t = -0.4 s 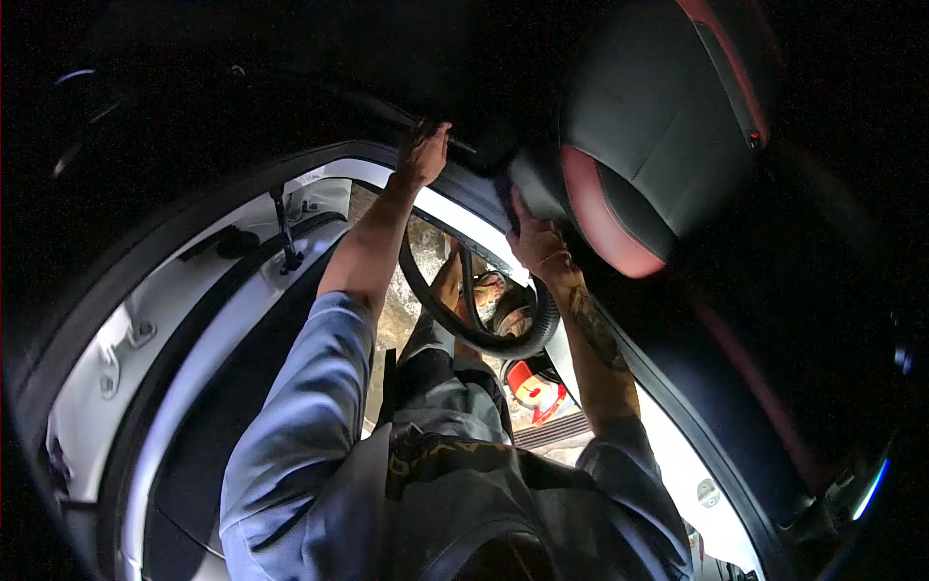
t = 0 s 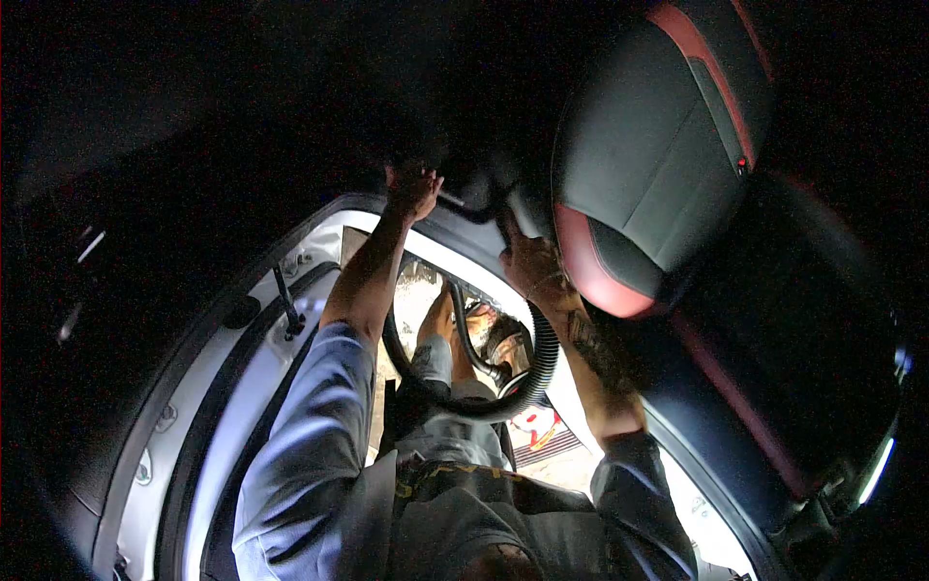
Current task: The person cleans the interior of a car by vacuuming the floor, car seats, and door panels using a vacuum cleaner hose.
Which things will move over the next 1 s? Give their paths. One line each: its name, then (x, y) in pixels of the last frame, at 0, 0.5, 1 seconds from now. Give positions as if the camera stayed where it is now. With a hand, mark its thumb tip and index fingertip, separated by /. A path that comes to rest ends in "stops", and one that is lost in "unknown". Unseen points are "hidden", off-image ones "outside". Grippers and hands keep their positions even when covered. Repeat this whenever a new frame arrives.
black ribbed vacuum hose: (501, 410) (465, 315) (473, 304)
left hand: (439, 185)/(430, 168) (425, 177)/(414, 157) (418, 132)/(414, 115)
right hand: (504, 257)/(506, 208) (480, 176)/(483, 151) (472, 212)/(483, 180)

